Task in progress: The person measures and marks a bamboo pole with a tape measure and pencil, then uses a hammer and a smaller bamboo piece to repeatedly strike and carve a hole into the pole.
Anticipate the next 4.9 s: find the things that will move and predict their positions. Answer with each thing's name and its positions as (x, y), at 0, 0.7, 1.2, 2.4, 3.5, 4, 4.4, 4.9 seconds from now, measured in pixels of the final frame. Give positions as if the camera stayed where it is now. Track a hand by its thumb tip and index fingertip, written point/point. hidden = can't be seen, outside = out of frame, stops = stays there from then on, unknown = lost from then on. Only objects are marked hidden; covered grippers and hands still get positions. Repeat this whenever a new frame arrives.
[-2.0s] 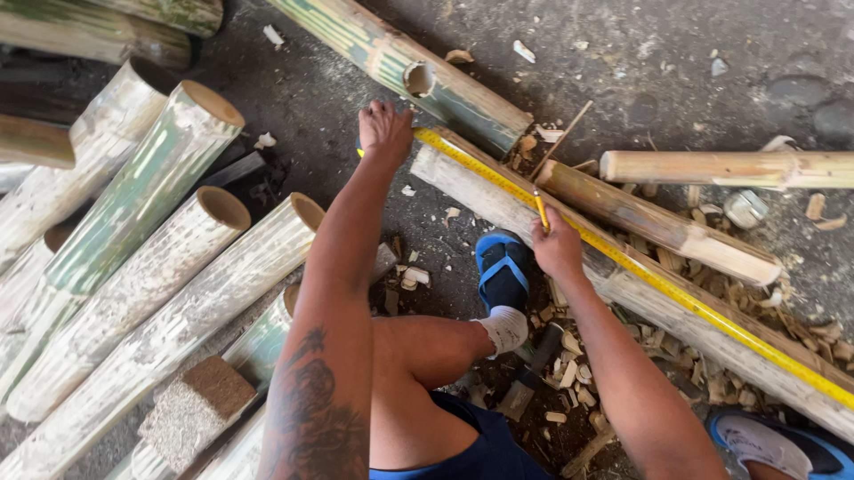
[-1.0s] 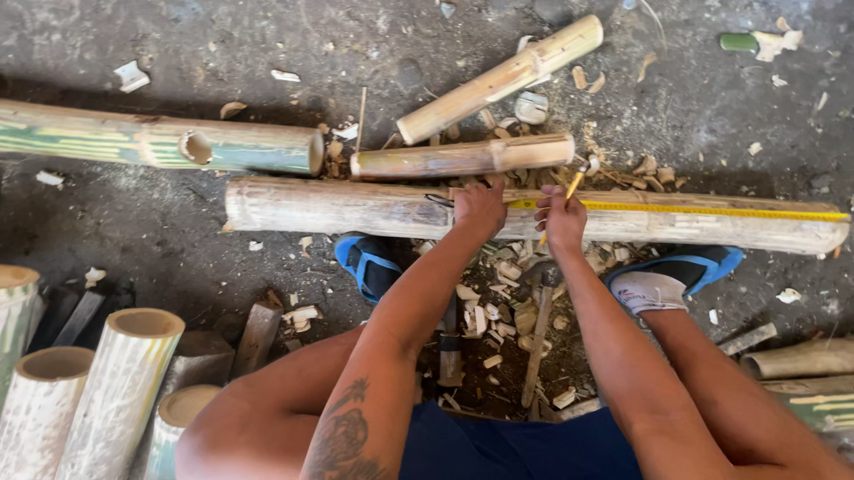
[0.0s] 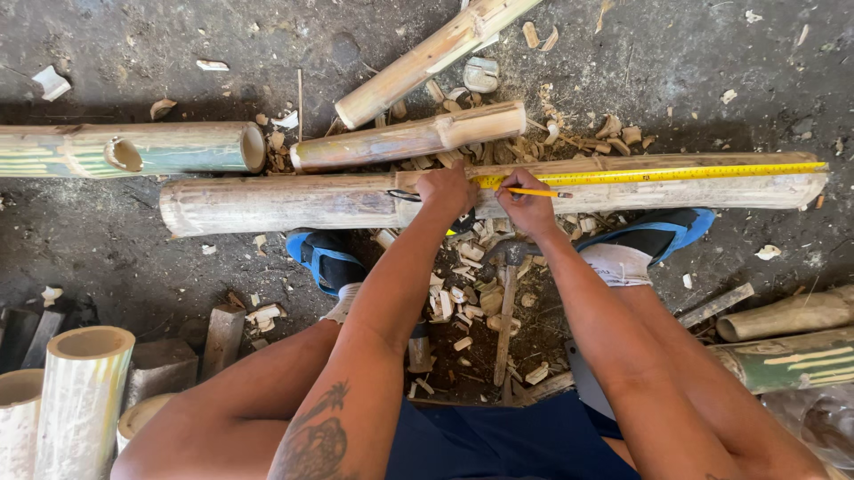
black and yellow tape measure: (456, 213) (453, 216) (466, 252) (462, 222) stops
yellow pencil: (534, 192) (522, 194) (615, 224) (553, 177) (595, 198) (652, 164) (639, 159) (566, 179)
left hand: (477, 187)/(456, 166) (473, 184)/(452, 166) (503, 236)/(494, 224) (480, 197)/(470, 182) (480, 194)/(461, 189) stops
right hand: (500, 191)/(502, 190) (499, 193)/(505, 194) (626, 211)/(600, 203) (521, 183)/(520, 192) (588, 183)/(554, 207) (613, 178)/(618, 188) (603, 179)/(613, 177) (549, 173)/(544, 170)

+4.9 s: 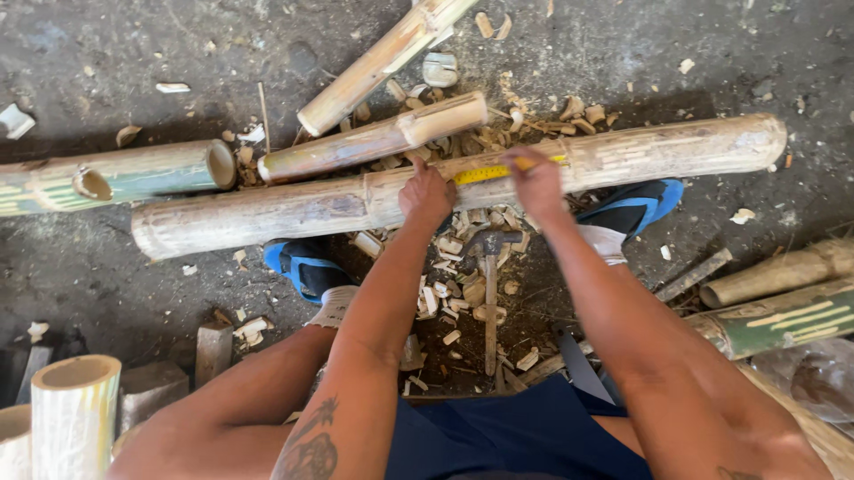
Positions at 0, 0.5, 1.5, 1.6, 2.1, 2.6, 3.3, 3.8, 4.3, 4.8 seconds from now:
black and yellow tape measure: (438, 213) (438, 210) (309, 225) (308, 225) (310, 225) (307, 223) (305, 223) (398, 281) (415, 317) (413, 304)
yellow pencil: (530, 161) (467, 188) (387, 217) (382, 212) (384, 205) (387, 192) (394, 188) (468, 192) (410, 208) (407, 192)
left hand: (450, 186)/(433, 182) (445, 183)/(432, 176) (316, 202)/(305, 190) (316, 203)/(306, 190) (316, 202)/(306, 188) (317, 195)/(305, 189) (317, 197)/(305, 187) (415, 248)/(405, 253) (444, 302)/(435, 288) (347, 244)/(339, 179)
right hand: (512, 157)/(507, 154) (466, 168)/(473, 163) (359, 203)/(359, 194) (355, 204)/(349, 197) (356, 201)/(360, 199) (362, 192)/(365, 194) (366, 197)/(371, 200) (434, 176)/(428, 171) (405, 231)/(396, 183) (406, 230)/(393, 172)

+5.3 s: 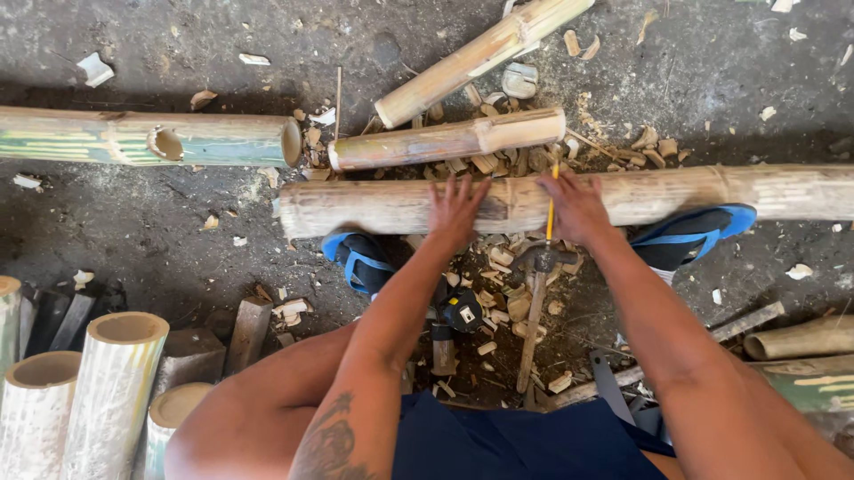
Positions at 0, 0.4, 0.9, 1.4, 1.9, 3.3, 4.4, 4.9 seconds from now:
yellow pencil: (552, 200) (504, 195) (501, 195) (477, 192) (421, 189) (491, 78) (424, 156) (460, 142)
long pale bamboo pole: (600, 199) (592, 201) (596, 202) (581, 200) (562, 194) (481, 189) stops
green bamboo pole with two holes: (104, 137) (104, 137) (104, 137) (104, 137) (104, 137) (104, 137) (113, 125) (242, 147)
short brownish bamboo piece with tapered end: (447, 140) (447, 140) (447, 140) (447, 140) (447, 140) (447, 139) (335, 103) (363, 75)
short yellowish bamboo piece with green streak: (483, 56) (483, 56) (483, 56) (483, 56) (483, 56) outside (447, 81) (447, 81)
left hand: (473, 241)/(489, 176) (481, 209)/(471, 173) (460, 189)/(449, 172) (455, 188)/(450, 172) (401, 184)/(396, 170) (397, 162)/(412, 121) (231, 128)/(178, 128) (414, 147)/(410, 127)
right hand: (537, 235)/(539, 183) (485, 197)/(497, 176) (486, 189)/(497, 175) (471, 185)/(476, 171) (416, 187)/(414, 170) (514, 89)/(482, 73) (391, 176)/(407, 146) (410, 161)/(444, 127)

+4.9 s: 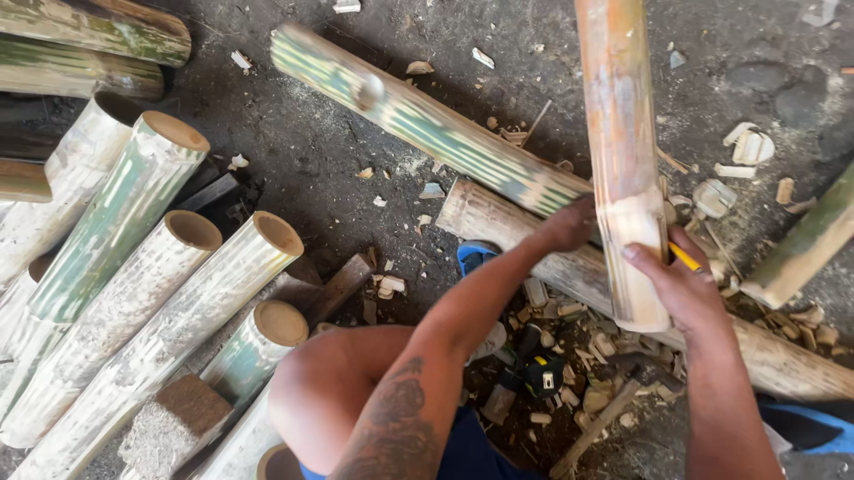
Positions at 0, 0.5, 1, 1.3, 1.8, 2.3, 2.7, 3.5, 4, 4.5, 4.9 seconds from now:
yellow pencil: (685, 257) (588, 232) (484, 198) (502, 201) (468, 183) (472, 131) (570, 188) (749, 382) (661, 357) hidden hidden
green bamboo pole with two holes: (447, 136) (528, 165) stops
short brownish bamboo piece with tapered end: (624, 147) (522, 154) (238, 110) (233, 76) (243, 63) (253, 56) (343, 39) (746, 254) (782, 258) outside (853, 351)
left hand: (601, 220)/(605, 198) (557, 312)/(472, 250) (237, 72)/(144, 30) (232, 44)/outside (242, 61)/outside (266, 34)/outside (435, 45)/outside (780, 280)/(718, 209) outside outside (839, 417)/outside
right hand: (626, 248)/(666, 229) (539, 206)/(502, 192) (453, 190)/(461, 179) (474, 194)/(480, 187) (442, 179)/(447, 170) (438, 119)/(446, 101) (530, 157)/(499, 171) (688, 358)/(787, 328) (633, 350)/(673, 314) (644, 291)/(670, 266) (650, 293)/(674, 271)

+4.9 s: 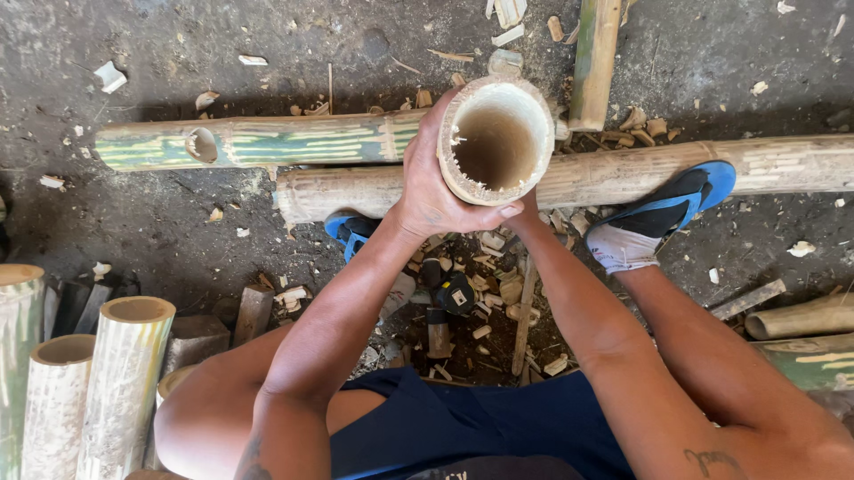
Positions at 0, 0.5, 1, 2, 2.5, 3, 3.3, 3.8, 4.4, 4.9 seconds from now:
yellow pencil: hidden hidden hidden (464, 243) hidden hidden hidden (429, 137) (466, 147) (502, 157)
short brownish bamboo piece with tapered end: (491, 149) (488, 159) (493, 158) (476, 195) (477, 197) (477, 186) (456, 149) (432, 34) outside (473, 24)
left hand: (515, 203)/(460, 86) (515, 206)/(462, 95) (524, 196)/(457, 92) (532, 208)/(475, 104) (527, 215)/(478, 115) (532, 211)/(481, 108) (533, 186)/(467, 79) (533, 147)/(469, 30) (514, 65)/outside (503, 59)/outside
right hand: (472, 185)/(478, 157) (475, 181)/(480, 158) (484, 180)/(485, 164) (451, 237)/(457, 217) (465, 216)/(467, 201) (497, 199)/(497, 188) (500, 184)/(500, 177) (487, 118)/(487, 115) (473, 124)/(473, 126) (491, 156)/(488, 160)

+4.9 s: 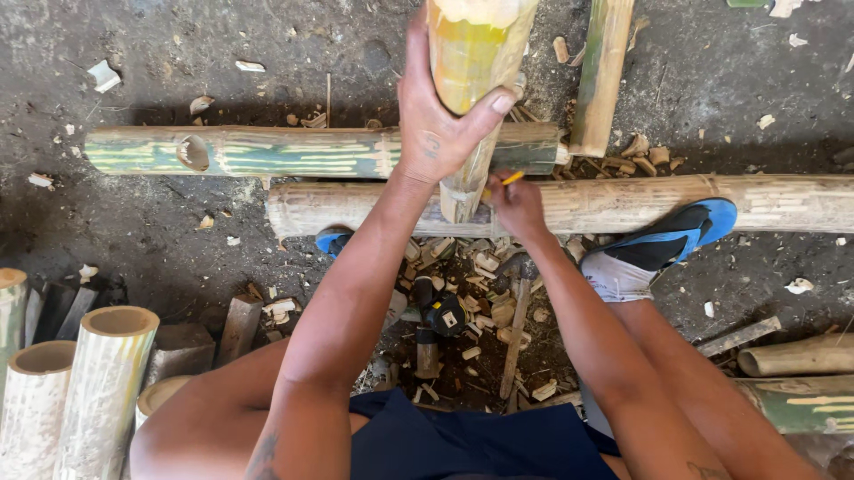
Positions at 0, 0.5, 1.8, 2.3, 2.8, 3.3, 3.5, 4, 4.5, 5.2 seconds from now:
yellow pencil: (504, 183) (570, 168) (495, 102) (495, 306) (488, 297) stops
green bamboo pole with two holes: (324, 152) (324, 152) (192, 142) (154, 155) stops
short brownish bamboo piece with tapered end: (474, 87) (552, 53) (444, 58) (439, 88) stops
claw hammer with wooden handle: (516, 327) (516, 327) (516, 327) (516, 327) (529, 322) (545, 308) (548, 237) (537, 239) (534, 240) (429, 201)
chisel with wooden handle: (426, 331) (426, 331) (426, 331) (426, 331) (440, 326) (432, 251) (410, 217) (406, 180) (421, 183) (406, 194)
left hand: (506, 104)/(441, 21) (540, 86)/(521, 34) (402, 147)/(404, 103) (445, 312)/(454, 307) (446, 363)/(463, 359) (444, 219)/(425, 193) (422, 181)/(413, 167) (412, 155)/(403, 145) (443, 167)/(442, 162) (429, 176)/(421, 161)
right hand: (494, 182)/(490, 185) (525, 168)/(567, 133) (473, 107)/(497, 80) (501, 316)/(487, 298) (525, 304)/(546, 296) (534, 263)/(544, 263) (533, 236)/(538, 235) (527, 244)/(534, 243) (523, 241)/(535, 243) (444, 199)/(442, 172)

